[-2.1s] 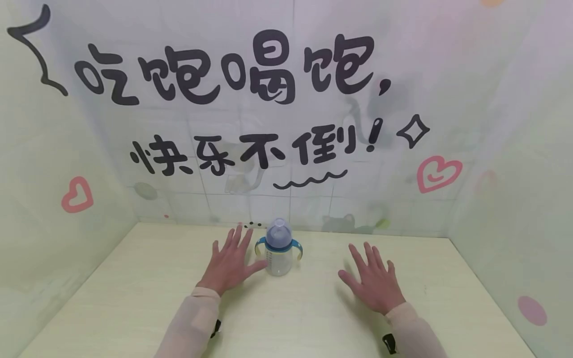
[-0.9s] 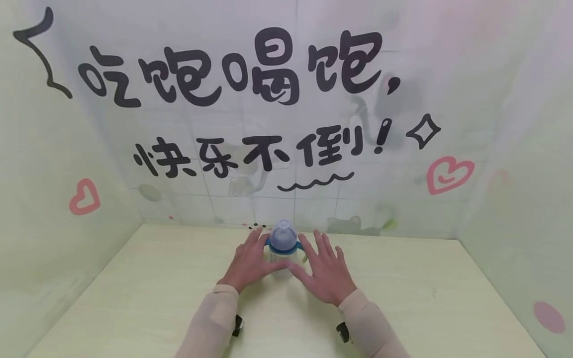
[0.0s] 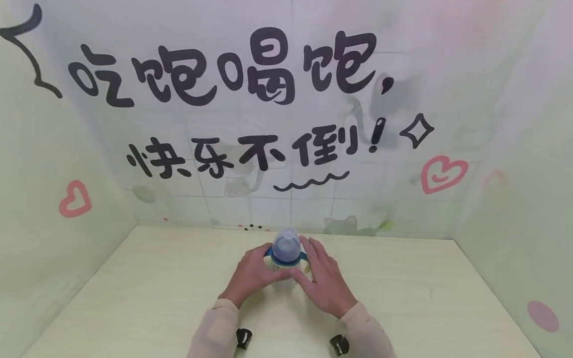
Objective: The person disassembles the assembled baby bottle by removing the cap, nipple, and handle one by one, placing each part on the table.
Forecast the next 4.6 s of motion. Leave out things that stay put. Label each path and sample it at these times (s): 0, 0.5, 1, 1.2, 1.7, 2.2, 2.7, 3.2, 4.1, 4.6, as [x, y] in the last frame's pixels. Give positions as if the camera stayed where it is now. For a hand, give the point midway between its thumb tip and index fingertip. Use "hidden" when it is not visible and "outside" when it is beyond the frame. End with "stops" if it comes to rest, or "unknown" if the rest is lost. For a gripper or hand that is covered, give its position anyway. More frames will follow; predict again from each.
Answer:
clear dome cap: [286, 245] [297, 248] [301, 252] [301, 251] [302, 249] [327, 236] [331, 247] [327, 259] [326, 270] [327, 271]
nipple with dark blue collar: [286, 251] [295, 254] [300, 257] [300, 256] [300, 255] [295, 251] stops
blue bottle handle ring: [286, 260] [293, 264] [297, 267] [297, 266] [297, 264] [293, 260] stops
left hand: [280, 259] [287, 268] [291, 271] [291, 270] [290, 267] [284, 263] [280, 259] stops
right hand: [287, 251] [290, 249] [293, 252] [293, 251] [294, 250] [317, 238] [321, 246] [316, 258] [318, 270] [320, 274]

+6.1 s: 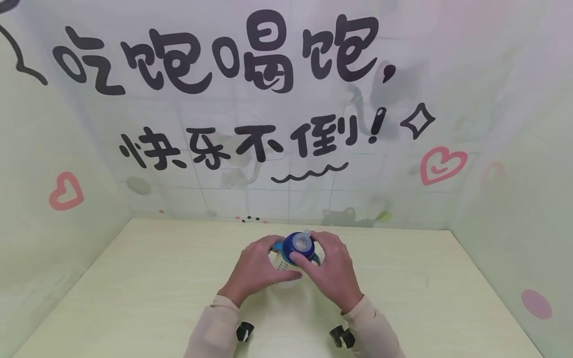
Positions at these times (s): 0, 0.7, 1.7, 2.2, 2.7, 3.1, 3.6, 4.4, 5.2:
left hand: [287, 257] [289, 260] [291, 263] [291, 262] [291, 261] [291, 263] [294, 267] [294, 267] [291, 262]

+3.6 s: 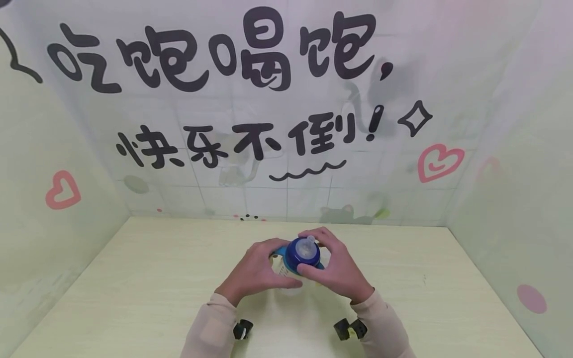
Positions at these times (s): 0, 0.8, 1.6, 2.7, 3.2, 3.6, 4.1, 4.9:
nipple with dark blue collar: [304, 252] [305, 251] [302, 247] [301, 246] [302, 246] [304, 248] [306, 250] [319, 242]
right hand: [290, 250] [295, 242] [293, 243] [289, 245] [289, 246] [291, 246] [293, 248] [307, 240]

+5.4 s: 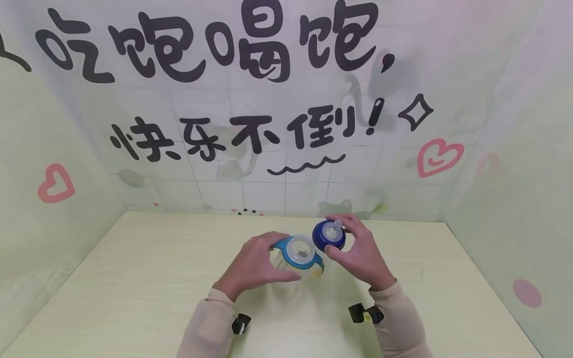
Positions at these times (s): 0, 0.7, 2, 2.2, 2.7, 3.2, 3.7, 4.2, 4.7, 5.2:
nipple with dark blue collar: [329, 235] [343, 235] [346, 249] [345, 250] [346, 254] stops
right hand: [319, 231] [330, 232] [335, 248] [335, 250] [336, 255] [335, 257] [336, 249] [319, 238] [304, 248] [300, 251]

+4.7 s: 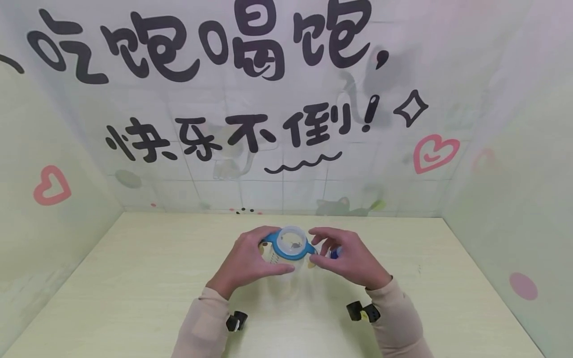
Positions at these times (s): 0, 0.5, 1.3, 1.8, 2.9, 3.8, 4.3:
blue bottle handle ring: [291, 245] [290, 243] [292, 241] [294, 240] [321, 220] [338, 211] [340, 213]
right hand: [301, 246] [298, 249] [302, 247] [304, 246] [331, 229] [344, 222] [347, 225]

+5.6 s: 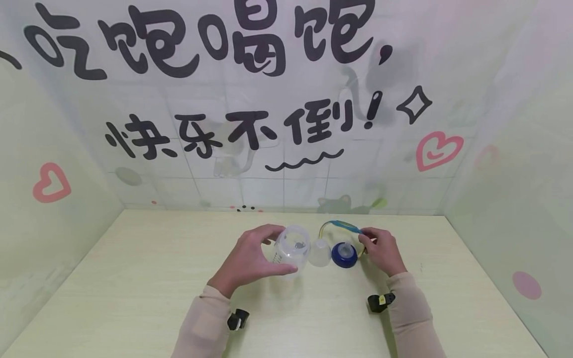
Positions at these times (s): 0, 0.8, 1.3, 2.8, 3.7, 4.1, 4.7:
right hand: [351, 234] [352, 238] [353, 238] [290, 234] [287, 242] stops

